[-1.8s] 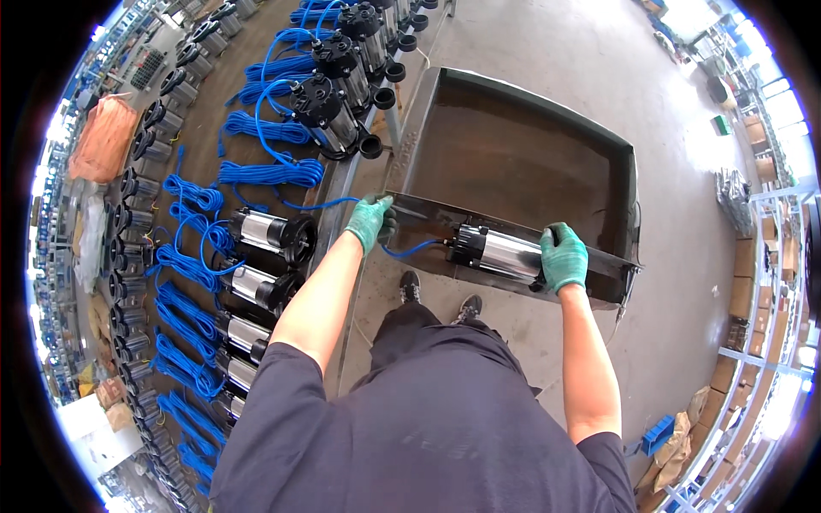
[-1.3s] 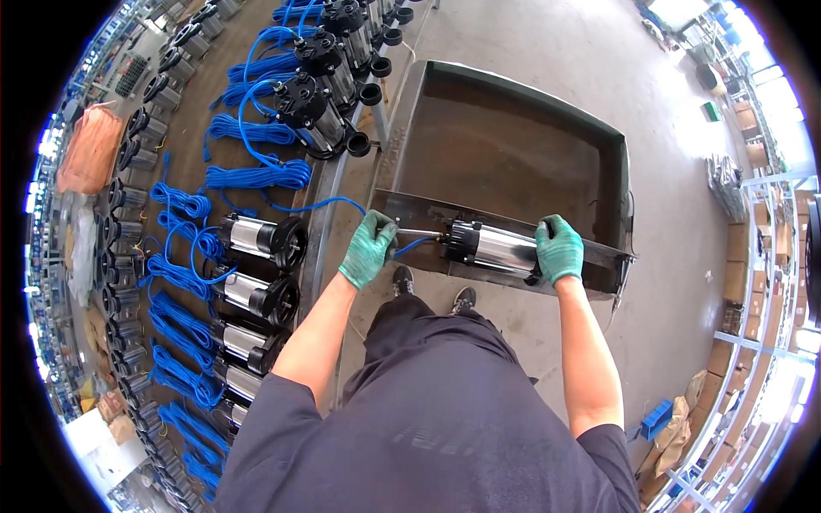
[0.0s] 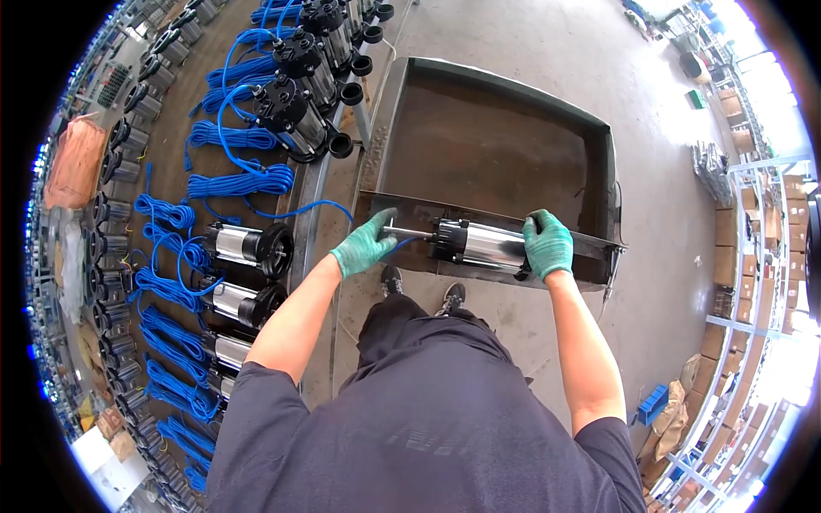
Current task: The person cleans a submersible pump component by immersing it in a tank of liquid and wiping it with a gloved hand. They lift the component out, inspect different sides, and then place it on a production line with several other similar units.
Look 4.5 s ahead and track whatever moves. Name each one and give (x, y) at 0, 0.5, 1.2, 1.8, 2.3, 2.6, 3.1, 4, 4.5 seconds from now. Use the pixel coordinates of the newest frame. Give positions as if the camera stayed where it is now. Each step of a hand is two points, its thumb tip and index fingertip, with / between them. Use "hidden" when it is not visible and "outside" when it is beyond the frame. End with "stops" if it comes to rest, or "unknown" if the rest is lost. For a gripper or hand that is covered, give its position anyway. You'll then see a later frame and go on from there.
steel and black submersible pump: (485, 246) (484, 246) (470, 244) (465, 242) (464, 243) (458, 240) stops
left hand: (399, 241)/(398, 215) (397, 228)/(404, 218) (388, 234)/(387, 229) (389, 222)/(385, 228) (384, 241)/(371, 232) (385, 231)/(378, 239) (376, 234)/(375, 230) (378, 213)/(376, 222) (338, 224)/(342, 226)
right hand: (529, 220)/(532, 221) (530, 220)/(532, 222) (522, 220)/(525, 221) (521, 219)/(523, 221) (520, 219)/(522, 221) (519, 217)/(521, 219) (518, 217)/(519, 218) (517, 218)/(518, 219) (605, 282)/(611, 287)

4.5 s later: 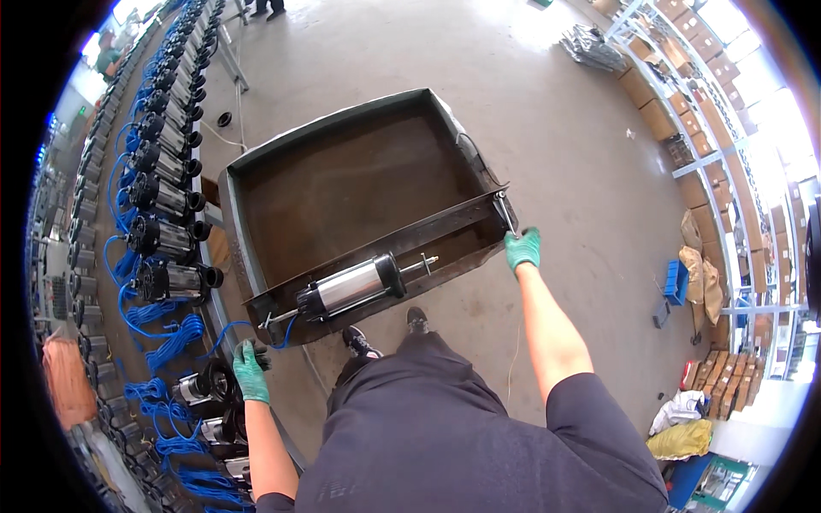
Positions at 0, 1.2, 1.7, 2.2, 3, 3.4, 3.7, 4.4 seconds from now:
metal air inflator with hose: (508, 218) (275, 356) (272, 356) (272, 357) (350, 272) (515, 221) (513, 215) (516, 209)
left hand: (248, 337)/(254, 335) (252, 319)/(261, 326) (262, 314)/(269, 323) (265, 312)/(268, 323) (296, 268)/(294, 255) (283, 356)/(278, 351) (289, 350)/(277, 341) (290, 346)/(283, 346)
right hand: (513, 230)/(525, 230) (364, 260)/(367, 254) (368, 256)/(369, 253) (368, 256)/(369, 253) (378, 315)/(384, 298) (517, 249)/(524, 248) (511, 240)/(516, 233) (385, 258)/(383, 255)

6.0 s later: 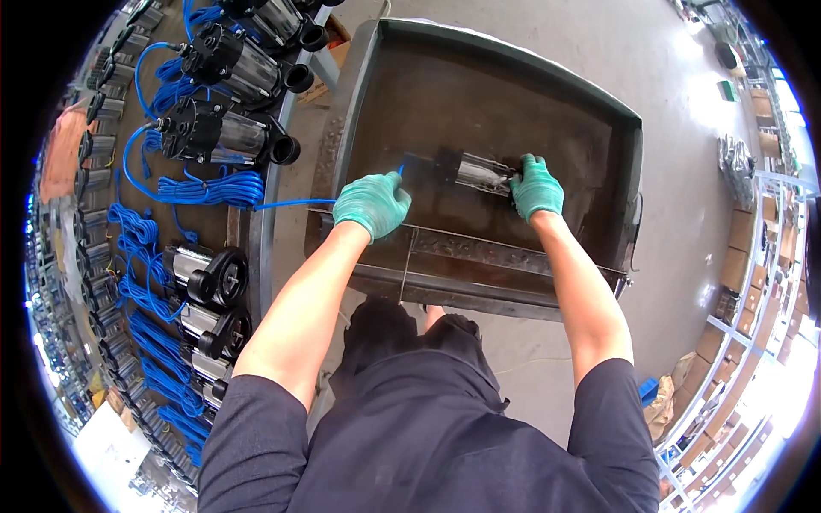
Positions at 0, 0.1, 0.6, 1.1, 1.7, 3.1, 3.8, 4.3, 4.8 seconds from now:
right hand: (519, 177)/(525, 161) (521, 183)/(526, 166) (599, 222)/(600, 223) (594, 219)/(594, 227) (594, 219)/(593, 227) unknown

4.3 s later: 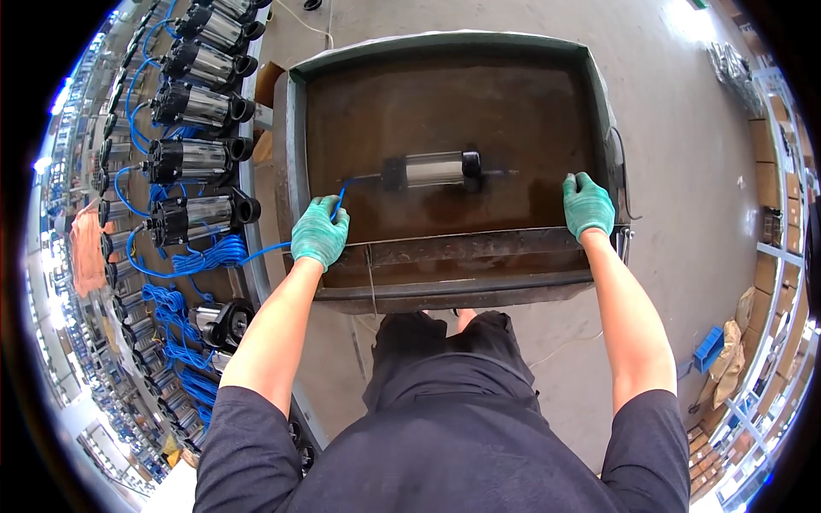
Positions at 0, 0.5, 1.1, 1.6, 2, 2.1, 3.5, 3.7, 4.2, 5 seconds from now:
steel and black submersible pump: (431, 169) (431, 169) (448, 173) (435, 186) (431, 187) (430, 188) (423, 183) (424, 183) (424, 190) (361, 259)
brass-tipped T-handle fitting: (499, 172) (499, 172) (499, 172) (499, 172) (499, 172) (499, 172) (499, 172) (499, 172) (499, 172) (451, 246)
left hand: (340, 210)/(335, 199) (424, 164)/(421, 155) (462, 156)/(457, 160) (438, 180)/(422, 171) (427, 187)/(415, 178) (426, 190)/(413, 180) (415, 184)/(402, 179) (417, 184)/(404, 178) (409, 181)/(390, 180) (409, 276)/(386, 286)
right hand: (571, 176)/(576, 186) (568, 175)/(570, 185) (567, 174)/(566, 184) (565, 174)/(564, 185) (564, 174)/(564, 185) (565, 175)/(565, 184) (566, 174)/(564, 183) (566, 174)/(565, 183) (562, 175)/(565, 184) (467, 266)/(463, 256)

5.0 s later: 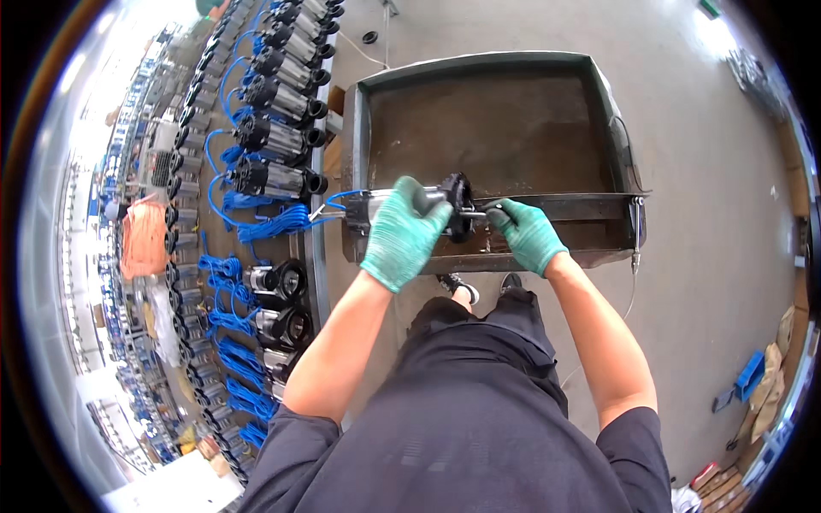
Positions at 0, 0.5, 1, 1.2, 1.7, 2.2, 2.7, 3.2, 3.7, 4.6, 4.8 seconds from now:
steel and black submersible pump: (408, 209) (441, 244) (465, 237) (464, 240) (456, 240) (451, 241) (444, 242) (466, 239) (455, 241) (447, 241) (456, 240)
long metal T-handle valve fitting: (326, 215) (326, 215) (366, 251) (368, 252) (368, 249) (373, 249) (380, 247) (380, 247) (373, 242) (363, 224) (360, 223)
brass-tipped T-handle fitting: (484, 214) (540, 236) (562, 234) (565, 237) (571, 241) (568, 240) (568, 237) (574, 238) (571, 238) (566, 240) (562, 240)
left hand: (443, 206)/(423, 208) (506, 247)/(493, 235) (370, 252)/(372, 234) (374, 239)/(377, 236) (379, 260)/(380, 240) (379, 241)/(381, 236) (383, 234)/(385, 244) (379, 229)/(387, 238) (367, 234)/(374, 242) (354, 215)/(349, 203) (374, 209)/(365, 194)
right hand: (491, 212)/(490, 210) (538, 238)/(534, 239) (553, 254)/(554, 246) (557, 251)/(558, 242) (551, 228)/(558, 253) (557, 241)/(554, 231) (544, 248)/(543, 219) (554, 254)/(554, 246) (546, 233)/(548, 242) (547, 238)/(540, 222) (554, 250)/(548, 239)

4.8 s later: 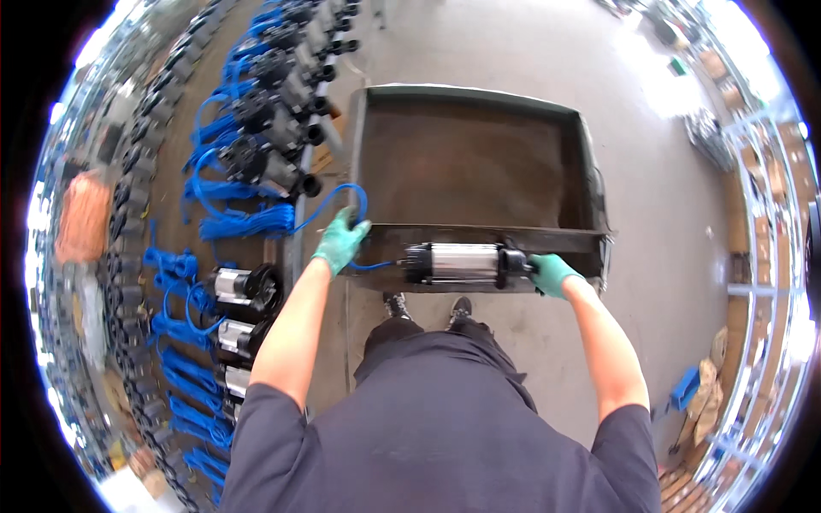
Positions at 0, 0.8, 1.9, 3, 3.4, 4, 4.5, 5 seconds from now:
steel and black submersible pump: (463, 262) (466, 263) (504, 259) (505, 254) (442, 254) (374, 242) (243, 237) (247, 231)
brass-tipped T-handle fitting: (536, 268) (606, 258) hidden hidden hidden hidden hidden hidden
coiled blue power cable: (248, 222) (257, 223) (257, 224) (250, 224) (247, 225) (206, 232) (177, 241) (179, 230)
left hand: (371, 222)/(359, 206) (312, 230)/(331, 246) (362, 223)/(385, 228) (320, 221)/(336, 225) (293, 216)/(304, 226) (254, 213)/(257, 225) (174, 234)/(182, 228) (211, 247)/(212, 248)
right hand: (537, 276)/(531, 266) (600, 260)/(603, 257) (530, 267)/(534, 252) (531, 260)/(534, 250) (499, 257)/(488, 235) (427, 252)/(428, 236) (252, 225)/(269, 212) (280, 216)/(290, 196)

